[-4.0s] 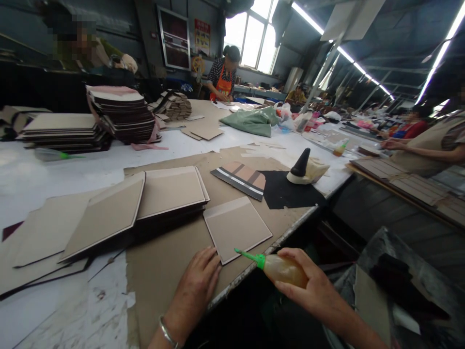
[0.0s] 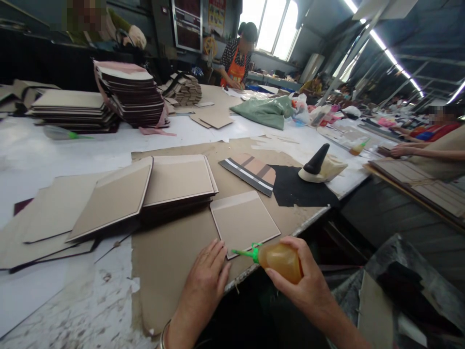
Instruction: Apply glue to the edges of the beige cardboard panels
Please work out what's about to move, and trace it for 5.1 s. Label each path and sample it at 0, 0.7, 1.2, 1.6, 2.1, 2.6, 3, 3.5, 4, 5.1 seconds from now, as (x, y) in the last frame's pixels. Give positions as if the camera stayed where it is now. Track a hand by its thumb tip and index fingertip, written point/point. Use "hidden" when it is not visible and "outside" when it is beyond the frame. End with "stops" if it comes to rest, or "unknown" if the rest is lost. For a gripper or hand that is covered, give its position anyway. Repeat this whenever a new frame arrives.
glue bottle with green nozzle: (278, 261) (276, 257) (274, 256) (279, 255) (284, 255) (280, 255) (278, 257) (291, 252) (310, 246) (277, 261)
right hand: (273, 265)/(282, 244) (271, 264)/(278, 240) (271, 264)/(276, 241) (275, 262)/(281, 241) (280, 260)/(285, 240) (276, 261)/(281, 242) (275, 262)/(280, 242) (287, 255)/(293, 239) (305, 246)/(313, 234) (273, 262)/(281, 245)

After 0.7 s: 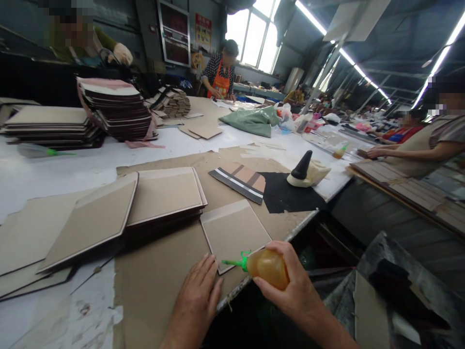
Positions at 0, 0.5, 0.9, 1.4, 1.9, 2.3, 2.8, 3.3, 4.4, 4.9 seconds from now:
glue bottle with green nozzle: (266, 268) (263, 267) (269, 265) (273, 264) (269, 265) (267, 267) (280, 261) (299, 252) (268, 271) (287, 256)
right hand: (262, 275)/(267, 250) (261, 275)/(264, 251) (266, 272)/(269, 250) (270, 270)/(273, 249) (267, 271)/(269, 251) (265, 272)/(268, 251) (277, 264)/(281, 247) (294, 252)/(300, 240) (263, 273)/(270, 254) (296, 244)/(276, 243)

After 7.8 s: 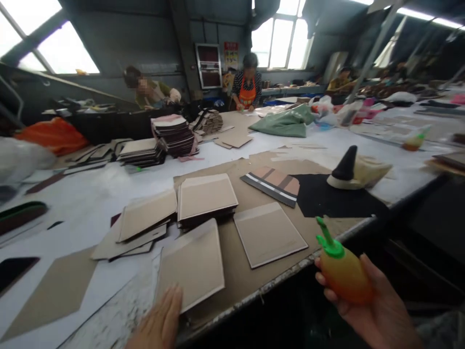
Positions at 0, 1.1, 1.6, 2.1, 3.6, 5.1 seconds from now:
glue bottle with green nozzle: (344, 273) (280, 289) (255, 267) (250, 273) (234, 330) (235, 314)
right hand: (351, 260)/(329, 256) (274, 283)/(286, 267) (247, 269)/(261, 250) (243, 273)/(255, 252) (233, 338)/(234, 298) (232, 319)/(237, 285)

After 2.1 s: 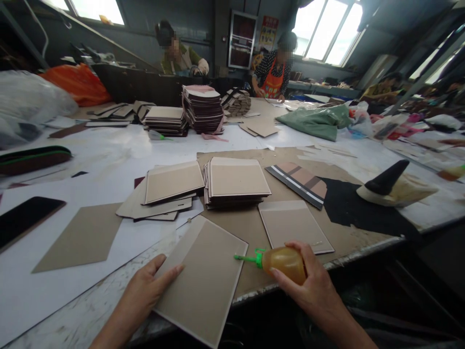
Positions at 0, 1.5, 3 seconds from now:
glue bottle with green nozzle: (282, 265) (271, 316) (273, 301)
right hand: (277, 263)/(286, 245) (268, 322)/(271, 285) (270, 304)/(275, 274)

